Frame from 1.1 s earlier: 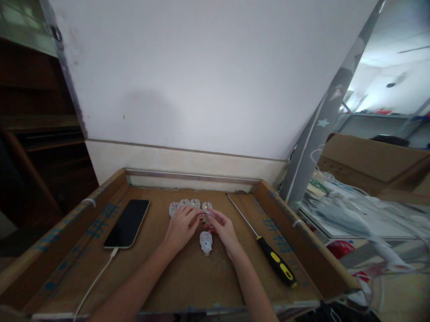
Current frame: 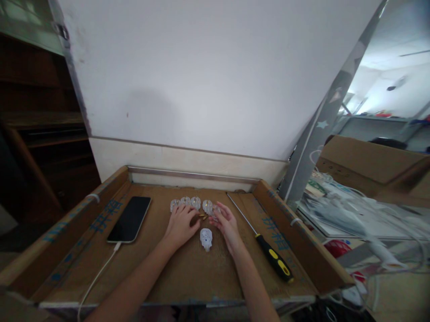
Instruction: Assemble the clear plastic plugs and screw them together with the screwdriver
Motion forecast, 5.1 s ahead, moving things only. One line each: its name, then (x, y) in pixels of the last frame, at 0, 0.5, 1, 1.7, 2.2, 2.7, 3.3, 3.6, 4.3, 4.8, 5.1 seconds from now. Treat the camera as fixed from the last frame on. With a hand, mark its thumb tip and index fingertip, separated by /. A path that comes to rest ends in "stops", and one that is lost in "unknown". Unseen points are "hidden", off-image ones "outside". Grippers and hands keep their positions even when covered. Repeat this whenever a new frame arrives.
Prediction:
clear plastic plug base: (217, 211) (211, 211) (207, 212) (207, 214) (217, 208) (213, 210) (212, 211) (211, 210) (214, 214) stops
left hand: (198, 218)/(200, 215) (199, 216)/(200, 215) (199, 215)/(202, 214) (200, 214)/(202, 213) (202, 219)/(205, 216) (203, 221)/(203, 218) (202, 217)/(203, 217) (200, 214)/(201, 215) (206, 213)/(207, 214) (207, 215)/(207, 216) (207, 214)/(208, 217)
right hand: (215, 210)/(216, 203) (209, 214)/(213, 204) (204, 219)/(210, 205) (205, 219)/(212, 202) (213, 211)/(221, 201) (210, 214)/(217, 201) stops

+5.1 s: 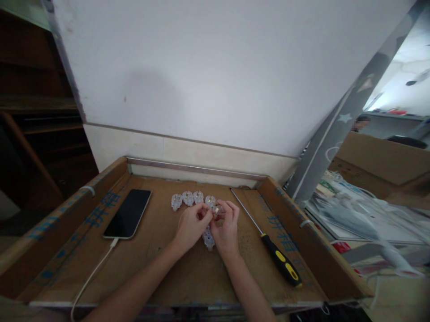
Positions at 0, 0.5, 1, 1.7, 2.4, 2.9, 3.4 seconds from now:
clear plastic plug base: (218, 210) (227, 206) (249, 209) (243, 207) (220, 208) stops
left hand: (211, 212)/(212, 215) (202, 207)/(206, 203) (211, 220)/(215, 215) (222, 225)/(224, 225) (213, 208)/(213, 207) stops
right hand: (214, 214)/(216, 202) (222, 207)/(230, 199) (243, 207)/(256, 205) (237, 206)/(251, 203) (213, 212)/(221, 198) stops

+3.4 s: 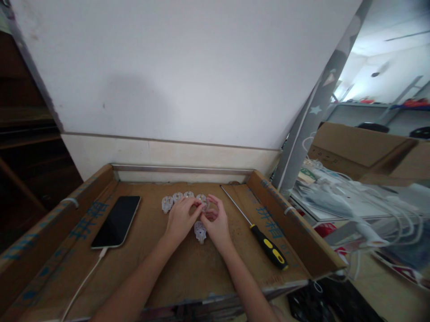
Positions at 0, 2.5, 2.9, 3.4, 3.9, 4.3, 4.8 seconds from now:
clear plastic plug cover: (200, 232) (200, 232) (200, 232) (200, 232) (200, 232) (200, 227) (195, 214)
right hand: (201, 210)/(208, 197) (207, 209)/(207, 204) (213, 205)/(216, 201) (213, 204)/(216, 200) (214, 205)/(216, 199) (216, 206)/(217, 200) (208, 209)/(214, 203)

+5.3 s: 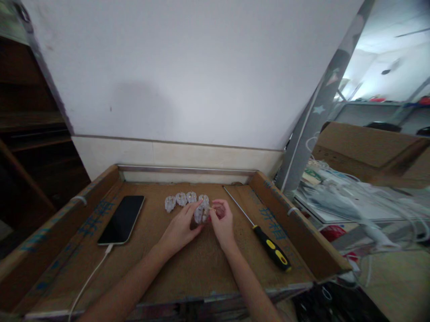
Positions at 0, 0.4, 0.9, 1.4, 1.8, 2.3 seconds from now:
clear plastic plug base: (208, 213) (204, 211) (204, 212) (201, 210) stops
left hand: (199, 225)/(204, 202) (201, 225)/(204, 202) (200, 226)/(206, 204) (198, 215)/(198, 200) (194, 210)/(198, 204) (196, 209)/(196, 200)
right hand: (210, 211)/(212, 204) (206, 210)/(209, 203) (205, 212)/(206, 204) (202, 211)/(204, 203) (204, 212)/(205, 202) (201, 210)/(201, 203)

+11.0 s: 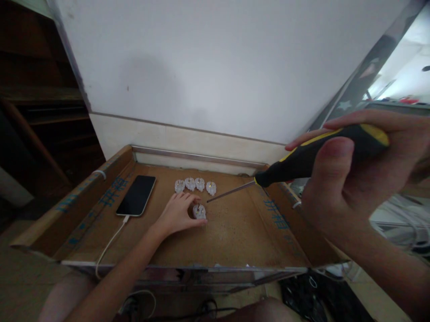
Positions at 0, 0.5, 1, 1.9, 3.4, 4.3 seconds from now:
black and yellow screwdriver: (270, 175) (252, 174) (246, 177) (221, 165) (227, 170) (240, 162)
right hand: (324, 141)/(329, 113) (285, 144)/(289, 130) (273, 149)/(279, 131) (226, 118)/(226, 121) (224, 109)/(230, 120) (242, 156)/(234, 137)

